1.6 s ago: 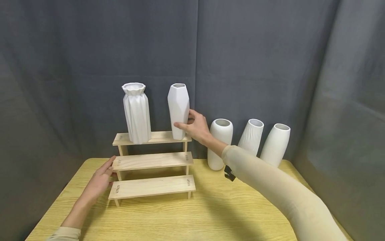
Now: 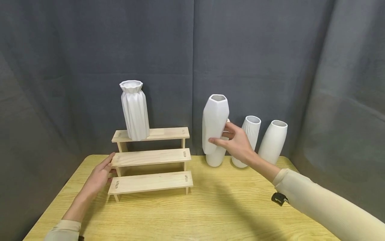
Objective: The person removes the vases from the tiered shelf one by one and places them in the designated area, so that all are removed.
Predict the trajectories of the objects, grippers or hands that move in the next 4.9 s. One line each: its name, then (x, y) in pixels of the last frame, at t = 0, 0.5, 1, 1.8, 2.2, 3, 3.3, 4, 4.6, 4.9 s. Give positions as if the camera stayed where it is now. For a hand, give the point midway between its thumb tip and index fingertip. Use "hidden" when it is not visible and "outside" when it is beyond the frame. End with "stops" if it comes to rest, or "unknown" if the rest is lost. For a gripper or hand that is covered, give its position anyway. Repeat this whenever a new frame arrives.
white faceted vase with hexagonal rim: (215, 125) (236, 142) (256, 159) (267, 161) stops
right hand: (212, 132) (232, 149) (251, 163) (262, 164) (262, 170) (246, 170) (231, 165) (186, 154) (159, 136) (150, 123)

